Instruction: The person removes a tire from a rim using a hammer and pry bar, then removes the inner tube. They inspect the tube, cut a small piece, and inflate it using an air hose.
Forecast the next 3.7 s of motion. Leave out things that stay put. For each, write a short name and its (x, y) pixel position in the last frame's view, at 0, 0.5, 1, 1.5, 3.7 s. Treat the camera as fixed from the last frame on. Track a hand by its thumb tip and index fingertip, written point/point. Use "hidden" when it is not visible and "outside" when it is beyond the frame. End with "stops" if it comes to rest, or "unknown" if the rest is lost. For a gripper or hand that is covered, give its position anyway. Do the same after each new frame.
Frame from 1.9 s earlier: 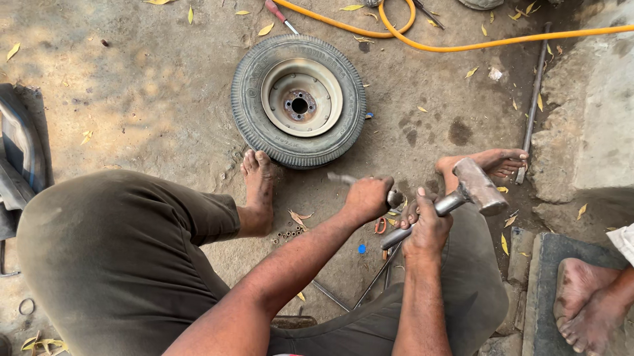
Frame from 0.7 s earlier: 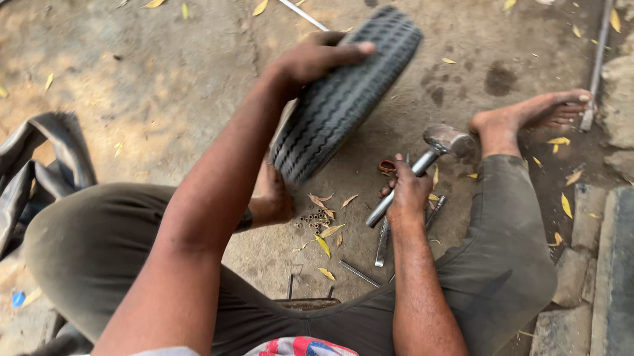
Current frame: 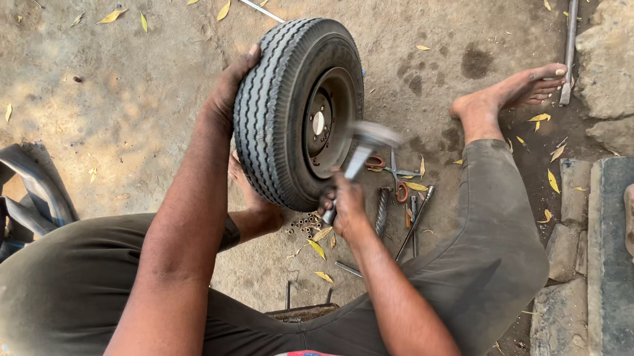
small grey tire: (299, 115) (360, 132) (363, 144) (382, 143) (270, 113)
rim half with hub and studs: (319, 123) (213, 101) (213, 101) (218, 102) (153, 147)
ring-shaped rim half: (334, 123) (348, 127) (363, 132) (378, 137) (271, 108)
steel hammer: (363, 153) (409, 160) hidden hidden (393, 166)
left hand: (257, 48)/(283, 61) (380, 64)/(366, 63) (415, 93)/(371, 71) (249, 141)/(241, 127) (308, 122)/(290, 115)
right hand: (354, 156)/(350, 173) (379, 171)/(379, 176) (456, 138)/(435, 128) (474, 136)/(472, 129) (479, 34)/(484, 37)

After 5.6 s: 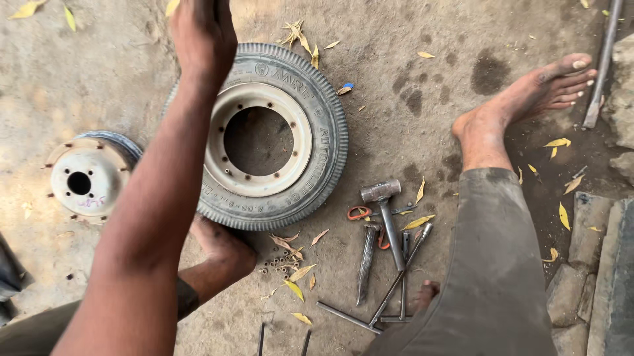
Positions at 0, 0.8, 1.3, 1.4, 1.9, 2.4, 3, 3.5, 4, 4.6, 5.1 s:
small grey tire: (256, 136) (256, 136) (256, 138) (256, 138) (257, 135) (260, 133) (261, 131) (260, 131) (257, 133) (260, 127) (245, 100)
ring-shaped rim half: (258, 140) (258, 140) (256, 135) (256, 135) (257, 137) (261, 133) (262, 132) (261, 132) (258, 134) (261, 128) (247, 97)
red-handled screwdriver pry bar: hidden (342, 209) (312, 239) (302, 231) (337, 222) (338, 219) (310, 247) (326, 240) (314, 225) (331, 226) (323, 215)
right hand: (439, 269)/(444, 270) (360, 264)/(366, 237) (331, 278)/(337, 253) (307, 265)/(324, 248) (355, 265)/(368, 255) (363, 258)/(374, 248) (331, 288)/(332, 262) (345, 266)/(343, 245) (337, 264)/(339, 251) (345, 259)/(346, 241) (336, 247)/(337, 226)

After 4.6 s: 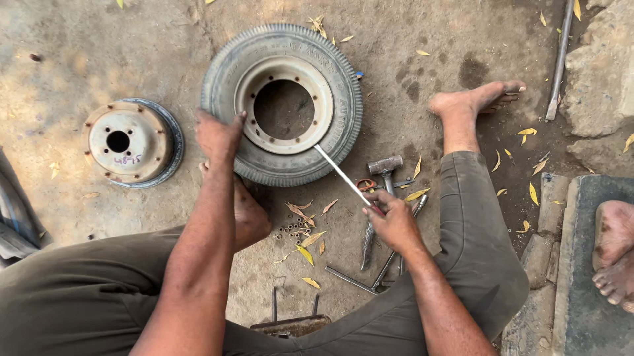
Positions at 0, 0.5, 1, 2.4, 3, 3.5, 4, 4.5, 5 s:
small grey tire: (281, 105) (273, 78) (280, 100) (283, 100) (285, 97) (275, 77) (283, 104) stops
ring-shaped rim half: (283, 105) (276, 75) (282, 98) (283, 98) (284, 97) (275, 72) (284, 102) stops
red-handled screwdriver pry bar: (350, 183) (344, 171) (341, 182) (351, 170) (360, 163) (319, 164) (355, 167) (353, 162) (323, 145)
left hand: (243, 116)/(196, 108) (326, 103)/(301, 101) (309, 163)/(300, 136) (310, 165)/(299, 132) (243, 110)/(189, 102) (294, 75)/(275, 68) (316, 157)/(300, 136) (318, 162)/(296, 139) (315, 157)/(298, 135)
right hand: (361, 211)/(362, 196) (356, 198)/(356, 181) (358, 212)/(357, 196) (366, 190)/(369, 180) (377, 187)/(385, 174) (327, 196)/(332, 192) (384, 195)/(380, 182) (372, 181)/(374, 172) (321, 170)/(337, 153)

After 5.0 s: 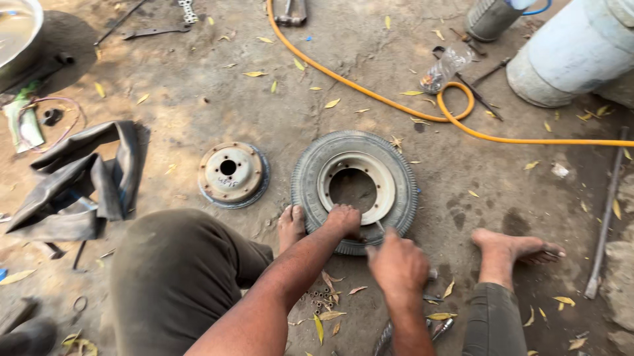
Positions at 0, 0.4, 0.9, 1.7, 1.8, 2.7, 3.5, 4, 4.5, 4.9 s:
small grey tire: (355, 193) (356, 192) (352, 175) (356, 196) (357, 196) (358, 197) (360, 195) (358, 193) (383, 197) (413, 210)
ring-shaped rim half: (356, 189) (356, 190) (355, 173) (358, 192) (359, 191) (358, 192) (231, 131) (184, 198) stops
red-handled screwdriver pry bar: (382, 232) (410, 252) (396, 238) (415, 243) (416, 243) (420, 241) (443, 270) (403, 272) stops
left hand: (364, 243)/(355, 220) (335, 189)/(306, 163) (344, 156)/(330, 142) (370, 250)/(362, 222) (369, 250)/(362, 221) (375, 244)/(361, 224) (263, 160)/(260, 153) (361, 261)/(360, 217) (420, 224)/(401, 179) (459, 223)/(446, 172)
right hand: (374, 251)/(391, 244) (422, 289)/(426, 282) (383, 285)/(389, 278) (394, 266)/(406, 263) (366, 242)/(382, 243) (412, 265)/(417, 264) (423, 278)/(430, 276) (416, 290)/(424, 284) (415, 306)/(416, 302) (428, 295)/(420, 301)

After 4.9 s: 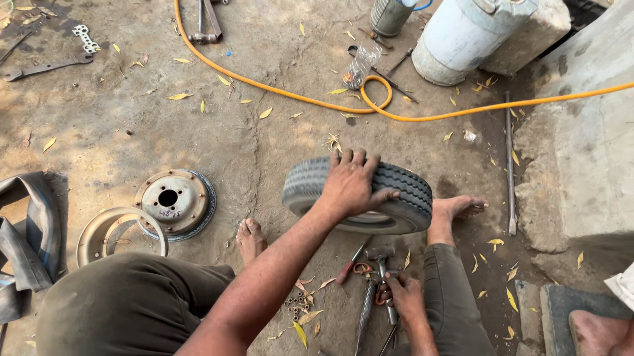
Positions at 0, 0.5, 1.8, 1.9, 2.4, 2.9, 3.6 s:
small grey tire: (358, 196) (370, 216) (371, 208) (369, 209) (372, 216) (368, 198) (374, 196)
left hand: (397, 197)/(376, 156) (413, 236)/(381, 196) (395, 205)/(363, 182) (395, 205)/(361, 181) (411, 228)/(374, 190) (404, 215)/(397, 168) (404, 210)/(398, 159)
right hand: (389, 269)/(384, 277) (422, 227)/(386, 195) (400, 195)/(365, 178) (398, 194)/(365, 177) (398, 192)/(370, 176) (393, 189)/(371, 174) (390, 200)/(372, 183)

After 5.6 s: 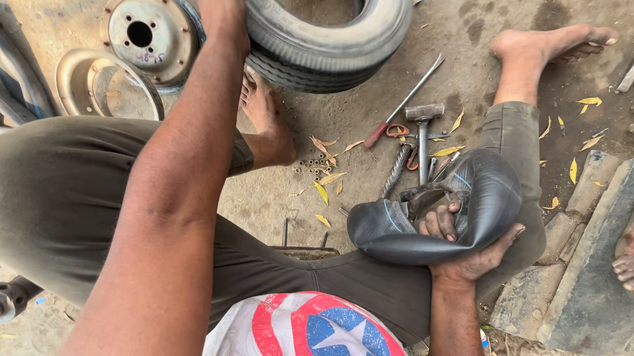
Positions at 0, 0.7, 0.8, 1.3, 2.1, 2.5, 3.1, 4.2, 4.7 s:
small grey tire: (325, 30) (343, 62) (334, 57) (336, 41) (333, 12) (334, 7) (338, 5) (336, 0) (369, 5)
steel hammer: (424, 131) (424, 131) (424, 131) (424, 131) (424, 131) (424, 131) (458, 185) hidden (433, 107)
black inner tube: (441, 210) (361, 87) (349, 56) (342, 31) (359, 11) (362, 4) (377, 8) outside outside
short T-handle socket wrench: hidden hidden (417, 197) (428, 203) (439, 210) (449, 202) (466, 207) stops
orange-handled scissors: (408, 140) (408, 140) (408, 140) (408, 140) (408, 140) (408, 140) (408, 140) (456, 160) hidden
left hand: outside (282, 20)/(265, 33) (253, 4)/(261, 18) (285, 9)/(277, 6) (272, 41)/(270, 59) (276, 44)/(273, 62) (286, 42)/(278, 59) (280, 52)/(272, 66) (399, 41)/(378, 27)
right hand: (527, 235)/(455, 220) (476, 90)/(428, 74) (456, 76)/(447, 70) (514, 226)/(508, 226) (418, 194)/(432, 185) (434, 190)/(433, 190) (407, 180)/(416, 178) (413, 167)/(427, 158) unknown

